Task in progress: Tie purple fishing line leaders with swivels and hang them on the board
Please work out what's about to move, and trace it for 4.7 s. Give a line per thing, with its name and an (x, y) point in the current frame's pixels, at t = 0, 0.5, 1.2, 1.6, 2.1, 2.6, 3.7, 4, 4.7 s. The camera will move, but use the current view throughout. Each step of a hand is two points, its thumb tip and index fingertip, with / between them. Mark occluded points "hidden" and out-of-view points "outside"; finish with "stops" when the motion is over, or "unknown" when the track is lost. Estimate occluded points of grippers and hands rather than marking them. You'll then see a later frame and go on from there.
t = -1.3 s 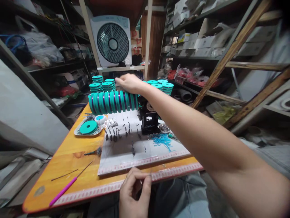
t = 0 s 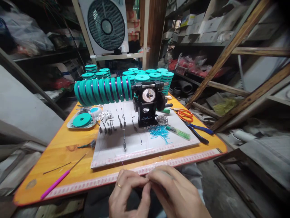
short blue cord piece: hidden (146, 186) (154, 178) (158, 175) (157, 177) (156, 179) hidden hidden hidden
thin purple fishing line leader with swivel: (125, 146) (130, 148) (132, 143) (129, 146) (126, 146) (124, 147) (125, 140) stops
left hand: (147, 181)/(149, 185) (142, 181)/(141, 187) (144, 180)/(143, 187) (146, 183)/(150, 184) (143, 185)/(149, 189) (142, 186)/(147, 191) (141, 187)/(142, 177) (137, 186)/(143, 193) (140, 185)/(145, 193)
right hand: (157, 184)/(148, 179) (139, 190)/(140, 181) (146, 183)/(147, 180) (155, 182)/(150, 183) (152, 180)/(150, 182) (151, 183)/(150, 183) (146, 181)/(147, 185) (143, 189)/(144, 186) (145, 185)/(145, 184)

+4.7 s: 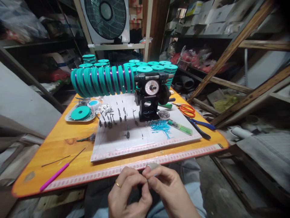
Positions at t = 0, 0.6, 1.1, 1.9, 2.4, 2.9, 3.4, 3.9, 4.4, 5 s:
green lighter: (181, 128) (181, 128) (181, 128) (181, 128) (182, 122) (174, 188) (172, 185) (170, 185) (171, 186) (183, 129)
short blue cord piece: hidden (152, 178) (154, 177) hidden hidden (168, 178) (167, 176) (168, 176) (168, 176) (160, 178)
right hand: (147, 179)/(147, 178) (149, 185)/(147, 175) (155, 173)/(151, 175) (160, 176)/(154, 187) (192, 131)/(183, 121) (175, 169)/(167, 190) (170, 171)/(168, 190) (167, 169)/(166, 191) (171, 169)/(166, 192) (180, 129)/(178, 122)

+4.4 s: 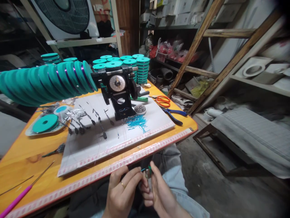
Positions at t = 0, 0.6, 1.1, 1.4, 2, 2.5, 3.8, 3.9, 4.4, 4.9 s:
green lighter: (149, 179) (155, 121) (158, 122) stops
short blue cord piece: (143, 170) (131, 176) (125, 179) (120, 181) (111, 184) hidden (123, 178) stops
thin purple fishing line leader with swivel: (105, 135) (101, 137) (94, 140) (96, 138) (92, 139) (92, 139) (95, 142) stops
left hand: (134, 177)/(141, 174) (122, 179)/(125, 181) (105, 183)/(106, 183) (115, 183)/(115, 185) (104, 185)/(105, 190) (111, 181)/(120, 181) (112, 186)/(114, 194) (112, 186)/(115, 195) (113, 188)/(115, 196) (114, 189)/(116, 187)
right hand: (148, 162)/(146, 185) (151, 122)/(149, 115) (113, 182)/(109, 184) (124, 179)/(111, 179) (109, 188)/(107, 185) (101, 210)/outside (117, 184)/(118, 185) (116, 185)/(118, 186) (116, 186)/(117, 189) (117, 182)/(118, 187)

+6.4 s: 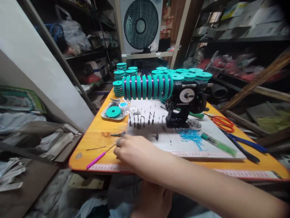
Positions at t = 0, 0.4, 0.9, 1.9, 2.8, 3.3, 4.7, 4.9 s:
pink-handled needle tool: (97, 159) (89, 161) (221, 162) (205, 198) (222, 174) (223, 177) (211, 126) (211, 126)
thin purple fishing line leader with swivel: (158, 136) (156, 137) (159, 136) (161, 135) (163, 135) (163, 135) hidden (165, 136)
right hand: (123, 155)/(123, 158) (108, 150)/(105, 153) (190, 161)/(192, 162) (179, 177)/(177, 167) (187, 171)/(185, 167) (186, 171)/(185, 168) (230, 136)/(223, 134) (200, 167)/(193, 152)

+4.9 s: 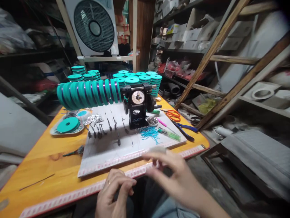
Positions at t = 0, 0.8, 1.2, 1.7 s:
left hand: (132, 181)/(135, 192) (128, 189)/(129, 175) (128, 186)/(131, 187) (129, 183)/(133, 185)
right hand: (149, 163)/(145, 151) (135, 179)/(131, 177) (136, 183)/(133, 180) (146, 147)/(143, 144)

